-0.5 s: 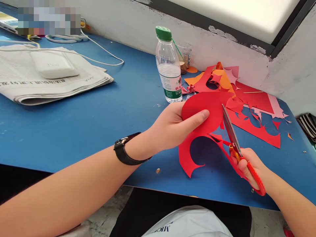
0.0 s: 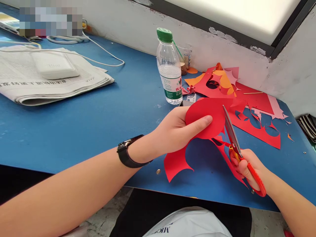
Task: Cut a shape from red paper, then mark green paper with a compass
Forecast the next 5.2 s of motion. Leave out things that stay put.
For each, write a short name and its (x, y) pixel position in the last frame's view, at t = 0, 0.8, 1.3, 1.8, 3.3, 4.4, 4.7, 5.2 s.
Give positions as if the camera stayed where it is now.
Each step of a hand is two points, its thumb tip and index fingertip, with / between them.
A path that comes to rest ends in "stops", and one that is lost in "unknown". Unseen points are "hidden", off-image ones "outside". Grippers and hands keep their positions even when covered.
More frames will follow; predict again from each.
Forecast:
red paper sheet with round cutouts: (210, 140) (207, 143) (203, 139) (205, 139) (207, 139) (206, 139) stops
left hand: (217, 120)/(209, 130) (218, 119)/(212, 131) (214, 114)/(202, 126) (218, 115)/(210, 121) (217, 115)/(214, 120) (215, 114)/(213, 122) (216, 117)/(214, 124) (217, 115)/(212, 121)

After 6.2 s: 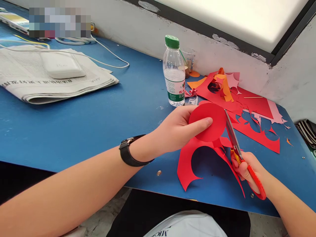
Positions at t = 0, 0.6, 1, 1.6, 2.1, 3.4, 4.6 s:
red paper circle: (208, 122) (208, 125) (208, 128) (208, 125) (208, 123) (204, 123) (212, 116)
left hand: (220, 122)/(215, 125) (220, 124)/(212, 130) (219, 127)/(209, 134) (219, 122)/(213, 128) (219, 124)/(213, 127) (220, 121)/(210, 129) (216, 115)/(213, 119)
right hand: (239, 164)/(241, 171) (238, 167)/(241, 172) (238, 167)/(240, 172) (237, 165)/(242, 170) (235, 166)/(242, 171) (230, 163)/(238, 169) (238, 161)/(242, 169)

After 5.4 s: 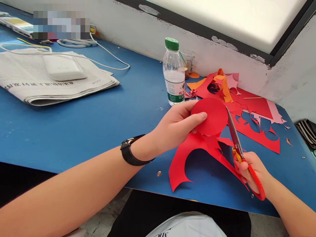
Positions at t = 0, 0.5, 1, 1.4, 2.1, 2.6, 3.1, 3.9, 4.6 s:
scissors with red and yellow handles: (240, 154) (238, 154) (240, 154) (241, 154) (240, 153) (239, 154) (240, 150) (240, 146) (242, 141)
red paper sheet with round cutouts: (205, 144) (205, 144) (206, 145) (205, 145) (205, 145) (204, 145) (201, 152) stops
left hand: (212, 114)/(211, 116) (218, 114)/(209, 115) (216, 116)/(212, 116) (216, 116)/(213, 116) (218, 112)/(212, 115) (219, 112)/(213, 115) (214, 108)/(209, 115) (212, 113)/(211, 114) (215, 142)/(216, 129)
right hand: (238, 164)/(245, 170) (236, 163)/(243, 169) (238, 161)/(241, 168) (238, 160)/(242, 168) (239, 163)/(244, 171) (235, 166)/(243, 170) (237, 158)/(238, 166) (238, 152)/(237, 163) (243, 143)/(237, 157)

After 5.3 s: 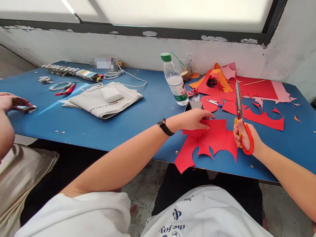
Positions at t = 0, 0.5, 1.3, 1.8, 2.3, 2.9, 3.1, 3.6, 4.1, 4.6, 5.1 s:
scissors with red and yellow handles: (240, 118) (247, 114) (246, 114) (242, 116) (240, 116) (239, 117) (240, 117) (243, 117) (241, 120) (255, 117) (248, 118)
red paper sheet with round cutouts: (208, 138) (210, 103) (197, 105) (203, 122) (202, 139) (203, 146) (204, 147) (213, 122) (205, 99) (212, 122) (215, 125)
left hand: (209, 127)/(213, 120) (204, 95)/(203, 95) (192, 100)/(189, 100) (194, 111)/(200, 106) (183, 130)/(188, 129) (203, 141)/(211, 125) (204, 141)/(210, 129) (210, 108)/(203, 109) (190, 87)/(185, 90) (201, 101)/(198, 94) (208, 109)/(214, 101)
right hand: (238, 117)/(237, 133) (246, 113)/(240, 129) (244, 112)/(239, 130) (238, 115)/(238, 131) (236, 116)/(237, 132) (234, 115)/(237, 133) (235, 117)/(237, 133) (240, 117)/(237, 132) (238, 122)/(236, 137) (249, 120)/(242, 130) (239, 123)/(238, 130)

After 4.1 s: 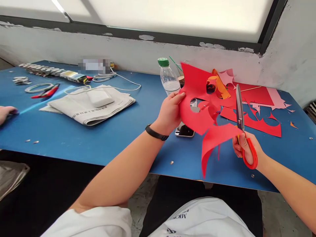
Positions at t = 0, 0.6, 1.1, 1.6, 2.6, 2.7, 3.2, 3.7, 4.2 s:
scissors with red and yellow handles: (241, 128) (256, 125) (248, 126) (257, 120) (260, 120) (260, 120) (264, 122) (232, 132) (236, 129)
red paper sheet with round cutouts: (204, 105) (210, 130) (214, 133) (219, 148) (207, 127) (209, 135) (212, 125) (201, 113) (209, 118)
left hand: (188, 94)/(183, 96) (200, 107)/(196, 100) (207, 116)/(213, 108) (217, 143)/(223, 136) (205, 115)/(207, 101) (207, 122)/(211, 116) (203, 108)/(202, 103) (195, 104)/(194, 90) (204, 112)/(204, 102)
right hand: (239, 131)/(236, 145) (250, 129)/(242, 138) (240, 131)/(237, 138) (235, 126)/(242, 132) unknown

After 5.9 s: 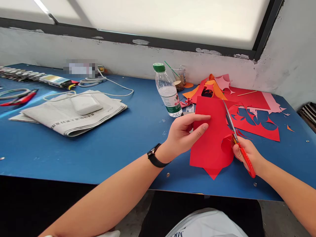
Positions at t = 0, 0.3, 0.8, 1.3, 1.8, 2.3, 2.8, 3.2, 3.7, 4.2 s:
left hand: (208, 125)/(210, 118) (208, 125)/(210, 118) (205, 122)/(210, 117) (202, 122)/(209, 117) (203, 123)/(210, 118) (205, 123)/(210, 117) (205, 122)/(209, 115) (206, 123)/(210, 115) (202, 120)/(208, 114) (203, 116)/(200, 97)
right hand: (233, 143)/(231, 151) (234, 145)/(232, 152) (234, 146)/(226, 151) (233, 144)/(231, 153) (233, 146)/(233, 154) (233, 146)/(235, 155) stops

